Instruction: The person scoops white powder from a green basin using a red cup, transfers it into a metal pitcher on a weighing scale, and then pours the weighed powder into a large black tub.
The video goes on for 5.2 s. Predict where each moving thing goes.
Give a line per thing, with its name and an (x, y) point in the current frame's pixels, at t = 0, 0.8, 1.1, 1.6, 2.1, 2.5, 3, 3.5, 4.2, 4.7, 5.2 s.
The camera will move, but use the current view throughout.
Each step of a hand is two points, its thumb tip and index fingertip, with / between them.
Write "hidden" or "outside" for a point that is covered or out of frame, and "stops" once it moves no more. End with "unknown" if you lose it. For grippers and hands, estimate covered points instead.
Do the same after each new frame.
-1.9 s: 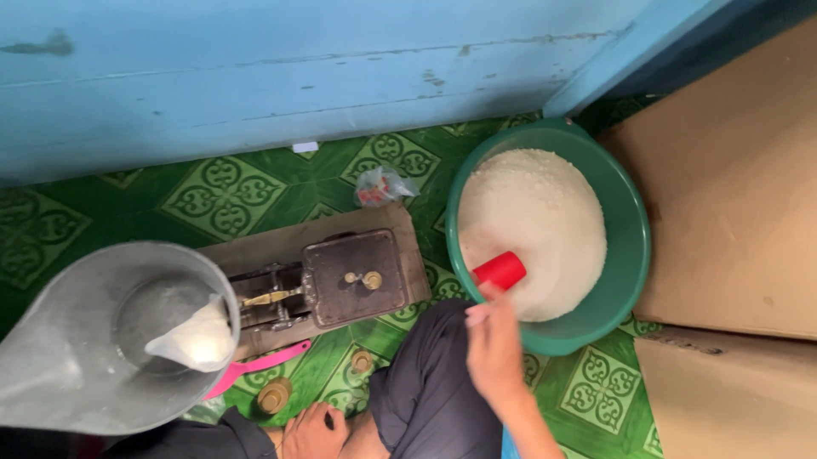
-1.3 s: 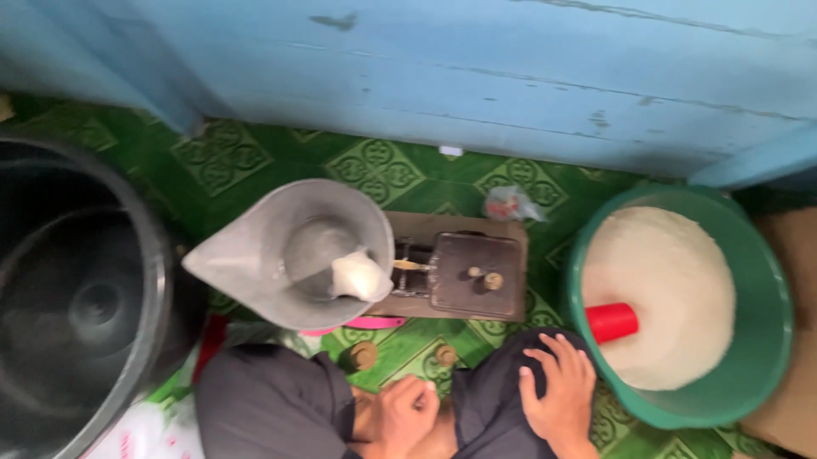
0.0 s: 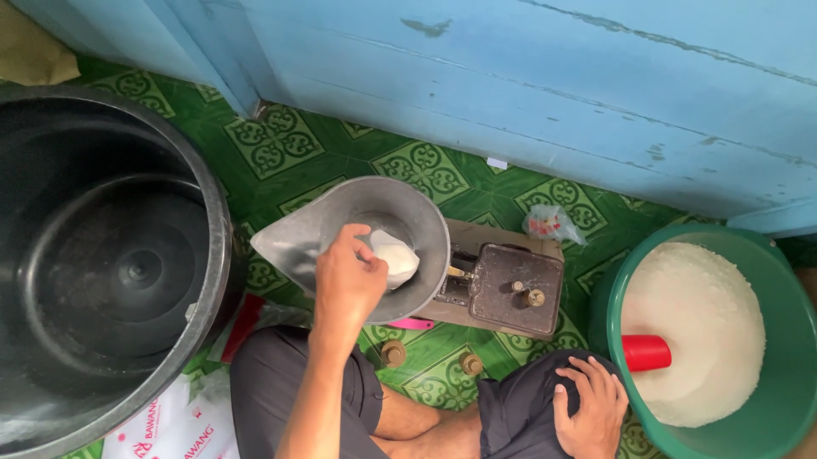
red plastic cup: (646, 352) (646, 352) (646, 352) (646, 352) (646, 352) (646, 352) (646, 352) (646, 352) (635, 351) (649, 334) (647, 327)
small clear bag of white powder: (393, 259) (416, 273) (412, 272) (416, 271) (420, 273) (423, 273) (391, 273) stops
left hand: (374, 264)/(367, 232) (408, 294)/(397, 258) (412, 311)/(419, 282) (414, 307)/(406, 296) (419, 304)/(410, 285) (422, 293)/(411, 270) (435, 311)/(436, 280) (457, 434)/(445, 411) (407, 418)/(404, 392) (413, 402)/(406, 393) (417, 401)/(411, 391)
right hand: (559, 390)/(561, 374) (558, 388)/(559, 373) (559, 388)/(559, 373) (558, 388)/(560, 372) (557, 387)/(558, 371) (558, 387)/(558, 372) (557, 386)/(557, 371) (552, 381)/(555, 366) (647, 366)/(658, 353) (645, 355)/(685, 332) (648, 354)/(678, 325)

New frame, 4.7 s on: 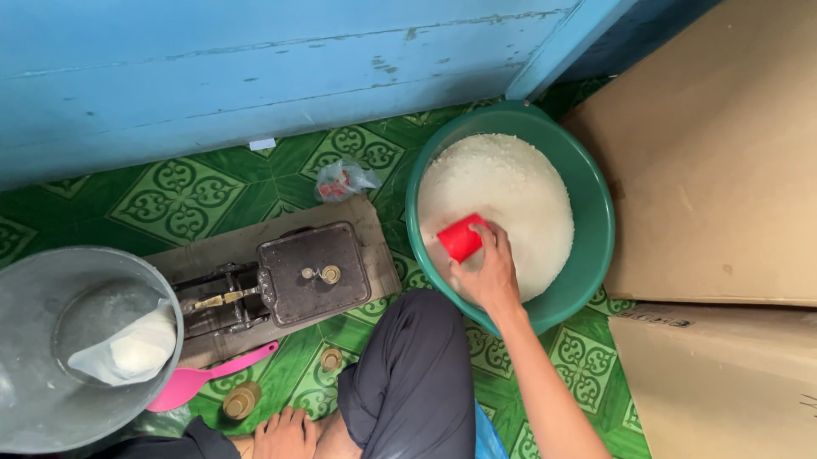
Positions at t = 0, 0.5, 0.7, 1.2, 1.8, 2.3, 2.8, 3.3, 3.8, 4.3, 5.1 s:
red plastic cup: (463, 237) (458, 232) (478, 226) (454, 245) (494, 248) (471, 240) (242, 289) (45, 354) (23, 365) (11, 371) (13, 363)
left hand: (307, 421)/(298, 415) (310, 418)/(302, 411) (310, 419)/(303, 411) (311, 419)/(304, 412) (309, 421)/(303, 411) (308, 418)/(304, 414) (304, 417)/(301, 419) (299, 414)/(297, 417) (295, 414)/(294, 418) stops
right hand: (455, 264)/(473, 226) (455, 263)/(463, 224) (468, 257)/(487, 218) (454, 267)/(464, 231) (499, 261)/(510, 234) (486, 252)/(493, 221) (265, 319)/(271, 243) (72, 408)/(38, 324) (56, 422)/(4, 347) (49, 426)/outside (45, 414)/(12, 329)

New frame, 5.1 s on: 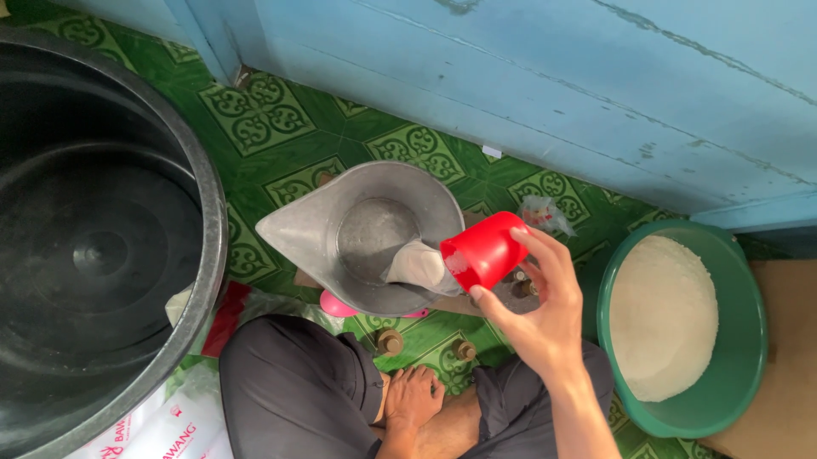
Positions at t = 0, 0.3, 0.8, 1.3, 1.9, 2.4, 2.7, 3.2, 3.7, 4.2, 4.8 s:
red plastic cup: (484, 251) (497, 251) (476, 254) (476, 252) (481, 249) (527, 258) (627, 282) (720, 352) (674, 338) (663, 334) (699, 349)
right hand: (478, 295)/(513, 232) (493, 293)/(528, 232) (466, 301)/(494, 242) (468, 301)/(493, 242) (471, 294)/(504, 235) (542, 289)/(565, 237) (647, 312)/(670, 268) (692, 366)/(746, 357) (655, 355)/(703, 338) (661, 346)/(682, 330) (707, 365)/(726, 354)

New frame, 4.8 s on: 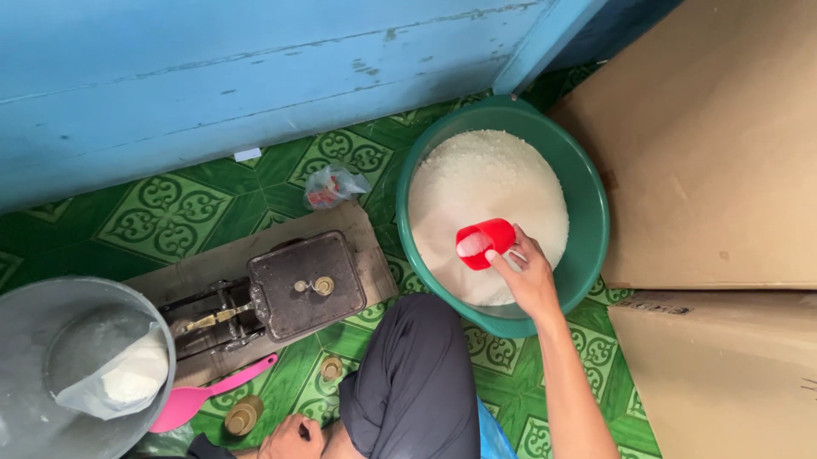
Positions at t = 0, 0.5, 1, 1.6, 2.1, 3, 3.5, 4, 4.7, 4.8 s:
red plastic cup: (485, 242) (414, 237) (174, 323) (6, 402) outside outside (41, 378) outside outside outside
left hand: (305, 422)/(305, 430) (301, 423)/(300, 425) (295, 426)/(292, 429) (293, 423)/(291, 429) stops
right hand: (492, 257)/(512, 229) (431, 258)/(447, 208) (193, 351)/(210, 262) (44, 452)/(10, 349) (40, 455)/outside outside (68, 423)/(66, 319) (36, 453)/outside (37, 457)/outside (37, 457)/outside

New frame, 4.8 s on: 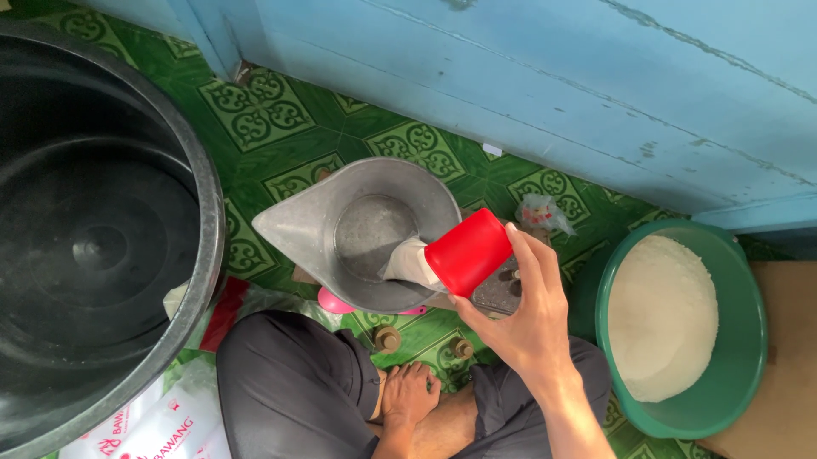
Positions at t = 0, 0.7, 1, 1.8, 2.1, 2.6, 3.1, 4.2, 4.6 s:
red plastic cup: (468, 251) (476, 250) (490, 254) (669, 328) (716, 357) (679, 327) (669, 330) (719, 356) (728, 326)
right hand: (460, 300)/(507, 227) (474, 292)/(518, 225) (501, 289)/(526, 228) (679, 357)/(703, 324) (693, 369)/(751, 364) (658, 345)/(709, 327) (653, 352)/(696, 329) (724, 379)/(736, 361) (744, 355)/(753, 327)

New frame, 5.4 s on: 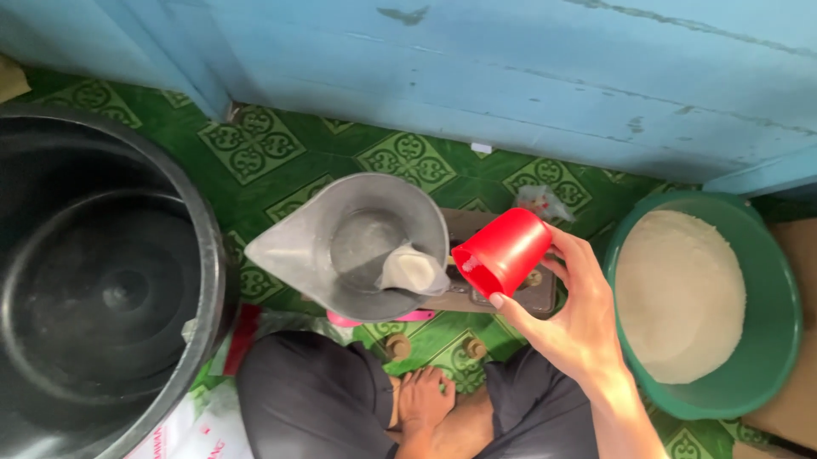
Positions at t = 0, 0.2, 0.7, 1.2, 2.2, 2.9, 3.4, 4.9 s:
red plastic cup: (502, 252) (467, 252) (435, 251) (427, 252) (431, 252) (425, 252) (442, 245) (684, 313)
right hand: (499, 300)/(539, 229) (463, 302)/(500, 229) (437, 302)/(467, 227) (432, 302)/(460, 227) (432, 302)/(465, 226) (429, 302)/(459, 228) (440, 292)/(472, 224) (664, 335)/(719, 316)

